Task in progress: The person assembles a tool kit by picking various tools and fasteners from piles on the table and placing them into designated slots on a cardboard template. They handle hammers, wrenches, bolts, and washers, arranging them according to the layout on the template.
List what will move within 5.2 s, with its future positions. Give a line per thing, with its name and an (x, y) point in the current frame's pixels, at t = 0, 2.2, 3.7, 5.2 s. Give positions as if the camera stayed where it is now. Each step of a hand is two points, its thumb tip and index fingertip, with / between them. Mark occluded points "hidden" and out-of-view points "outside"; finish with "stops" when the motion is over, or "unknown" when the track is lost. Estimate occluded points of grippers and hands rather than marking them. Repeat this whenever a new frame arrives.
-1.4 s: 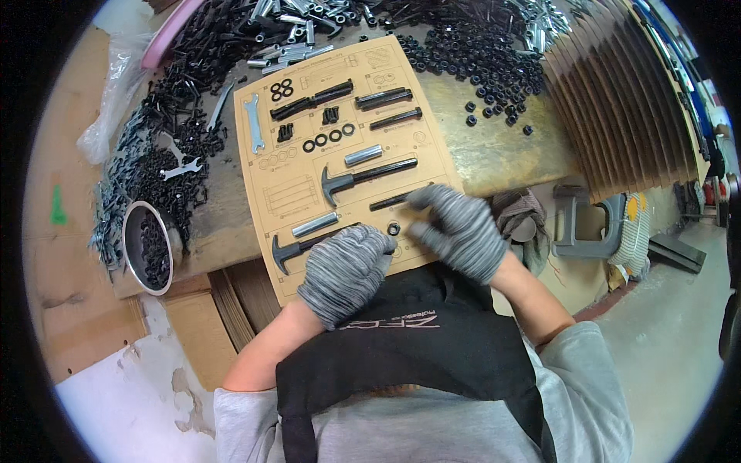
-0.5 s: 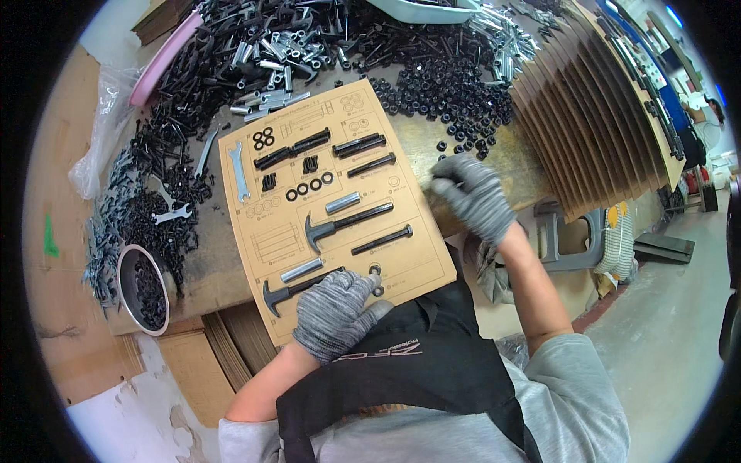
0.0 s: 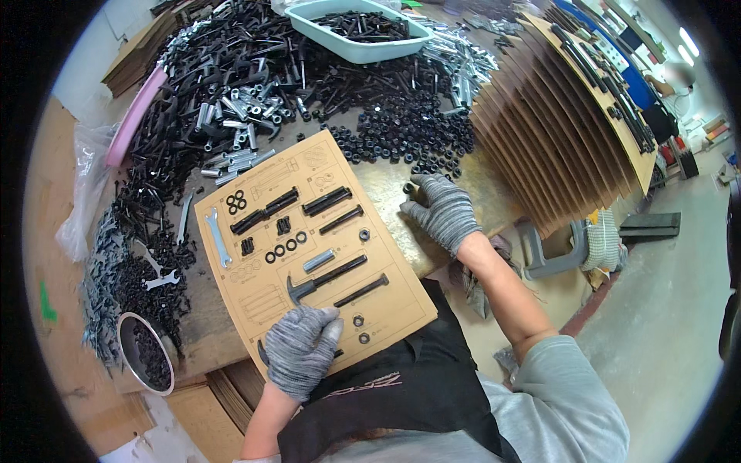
left hand: (337, 325)/(333, 318) (436, 193)/(428, 180) (431, 199)/(424, 190) (319, 172)/(310, 155)
right hand: (411, 200)/(415, 188) (444, 198)/(450, 189) (456, 188)/(459, 179) (329, 163)/(329, 146)

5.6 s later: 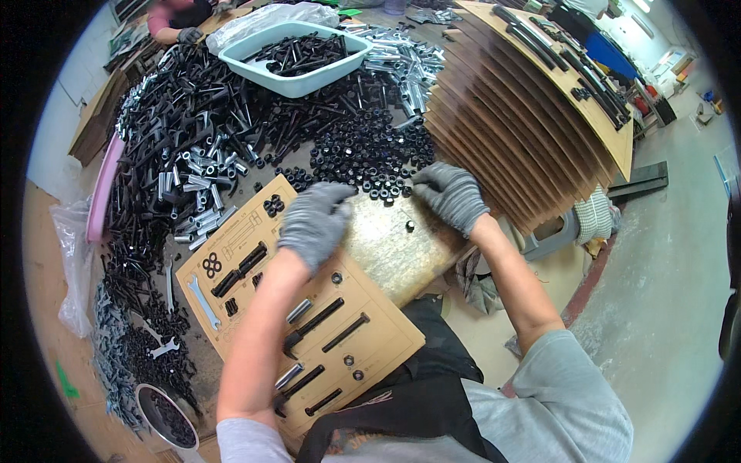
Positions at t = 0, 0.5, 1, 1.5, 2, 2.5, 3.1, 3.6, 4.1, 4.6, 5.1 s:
cardboard template filled with hardware: (301, 301) (301, 301) (301, 301) (301, 301) (301, 301) (301, 301) (301, 301) (299, 302) (297, 298) (297, 309) (261, 297)
handful of black nuts: hidden hidden hidden hidden (224, 331) (239, 324) (236, 331) stops
left hand: (343, 205)/(342, 191) (388, 215)/(383, 207) (415, 232)/(402, 221) (413, 224)/(412, 221) (231, 329)/(225, 320) (241, 333)/(235, 323) (243, 386)/(237, 381) (308, 431)/(304, 433) (295, 434)/(291, 428) (300, 429)/(282, 409) (237, 438)/(225, 411)
right hand: (415, 187)/(416, 178) (418, 191)/(420, 179) (418, 202)/(417, 192) (426, 210)/(425, 200) (256, 311)/(253, 300) (255, 321)/(249, 311) (266, 287)/(265, 273) (293, 166)/(292, 160) (296, 162)/(300, 157) (312, 204)/(308, 200) (314, 165)/(305, 162)

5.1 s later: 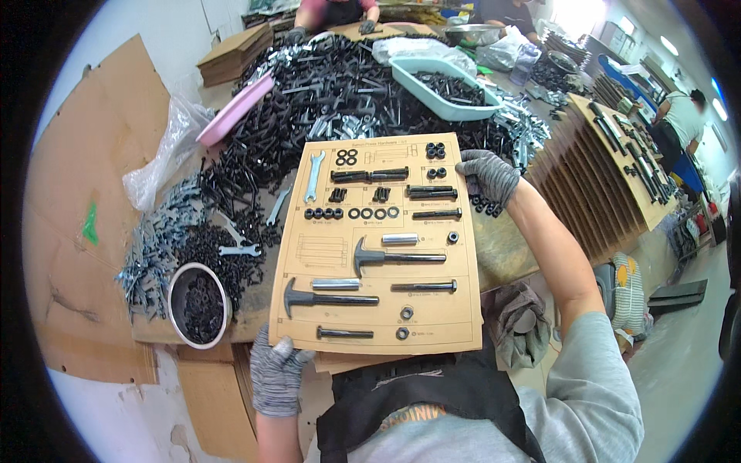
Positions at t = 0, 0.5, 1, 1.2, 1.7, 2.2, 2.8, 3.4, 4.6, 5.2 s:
cardboard template filled with hardware: (380, 237) (455, 96) (608, 107) (629, 127) (636, 161) (629, 163) (635, 152) stops
left hand: (287, 339)/(285, 316) (258, 147)/(272, 125) (486, 44)/(491, 40) (526, 58)/(529, 57) (558, 87)/(559, 86) (554, 83)/(553, 82) (530, 84)/(528, 80) (449, 294)/(451, 259) (451, 262)/(453, 245) (328, 224)/(324, 219)
right hand: (456, 167)/(448, 163) (542, 76)/(534, 67) (663, 127)/(664, 128) (677, 152)/(676, 152) (680, 194)/(682, 191) (672, 196)/(673, 195) (697, 223)/(697, 218) (459, 154)/(465, 138) (460, 156)/(464, 149) (354, 231)/(353, 217)

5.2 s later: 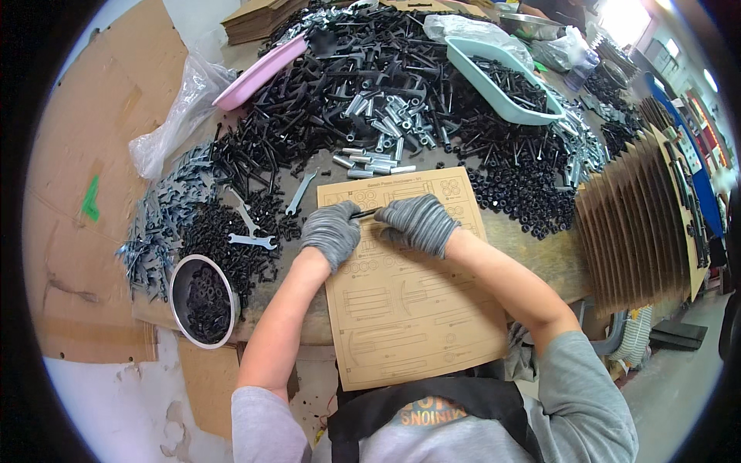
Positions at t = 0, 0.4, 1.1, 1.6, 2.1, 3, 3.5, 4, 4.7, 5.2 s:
long black bolt: (365, 213) (371, 220) (386, 226) hidden hidden (383, 225) (377, 227) stops
long black bolt: hidden hidden hidden hidden (429, 210) (385, 221) (377, 222) stops
long black bolt: hidden hidden hidden hidden (451, 223) (409, 219) (413, 216) stops
handful of short black screws: hidden hidden hidden hidden hidden hidden hidden hidden (413, 261) (408, 276)
left hand: (356, 220)/(352, 213) (371, 236)/(368, 219) (440, 165)/(436, 152) (458, 150)/(447, 140) (411, 214)/(404, 208) (378, 233)/(375, 219) (365, 226)/(360, 207) (281, 224)/(270, 204) (407, 268)/(405, 260) (388, 259)/(386, 252)
right hand: (387, 233)/(387, 215) (402, 234)/(403, 228) (485, 156)/(496, 160) (477, 150)/(479, 148) (457, 226)/(458, 217) (414, 227)/(412, 213) (423, 220)/(421, 201) (473, 214)/(469, 204) (439, 251)/(436, 241) (422, 275)/(426, 266)

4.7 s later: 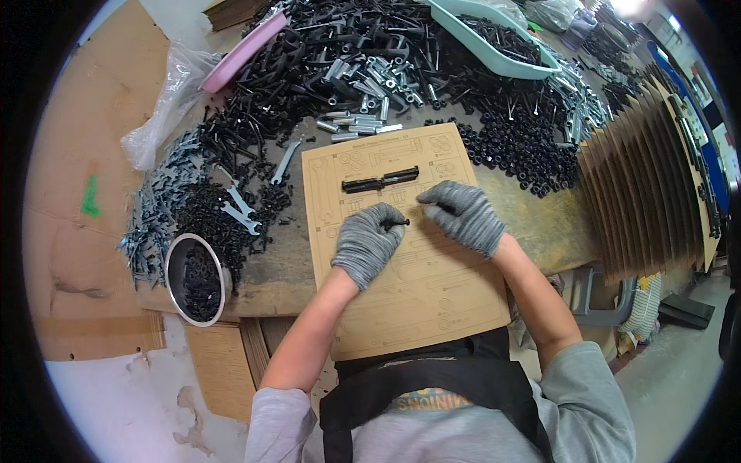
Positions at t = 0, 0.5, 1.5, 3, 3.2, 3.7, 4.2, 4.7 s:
handful of short black screws: (403, 222) (398, 239) (399, 200) stops
small bunch of short black screws: hidden hidden (396, 244) (396, 244) (396, 244) (398, 245) (365, 213) (369, 213)
left hand: (397, 230)/(395, 222) (376, 221)/(374, 214) (392, 212)/(388, 207) (398, 211)/(394, 191) (398, 210)/(395, 192) (388, 243)/(386, 232) (356, 222)/(348, 215) (293, 221)/(289, 215)
right hand: (429, 210)/(426, 200) (413, 237)/(417, 228) (411, 200)/(412, 192) (409, 196)/(409, 190) (407, 198)/(407, 190) (408, 254)/(409, 245) (361, 199)/(365, 196) (302, 177)/(309, 172)

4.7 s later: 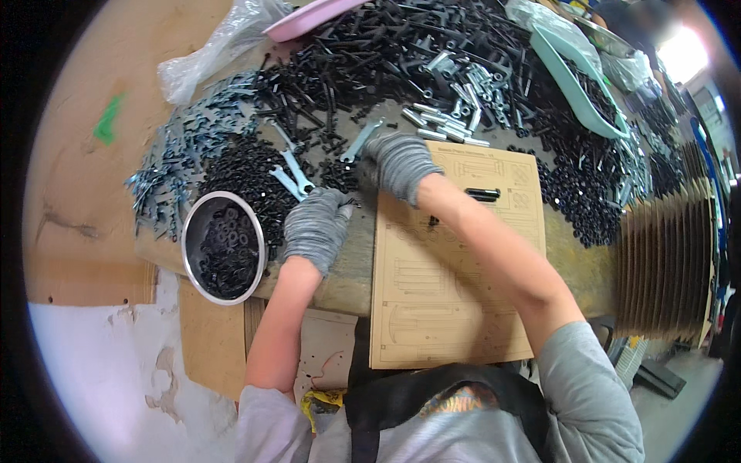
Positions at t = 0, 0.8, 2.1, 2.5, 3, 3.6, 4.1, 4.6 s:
flat silver wrench: (288, 184) (288, 184) (286, 177) (293, 183) (287, 183) (419, 229) (402, 187) (398, 189)
left hand: (352, 208)/(347, 200) (427, 226)/(426, 205) (321, 200)/(303, 194) (319, 201)/(298, 189) (306, 211)/(289, 190) (407, 238)/(410, 245) (390, 210)/(378, 195) (407, 220)/(384, 211)
right hand: (372, 164)/(379, 160) (441, 214)/(441, 207) (340, 166)/(345, 159) (301, 167)/(313, 161) (279, 184)/(313, 173) (433, 223)/(425, 185) (404, 161)/(401, 160) (404, 167)/(396, 150)

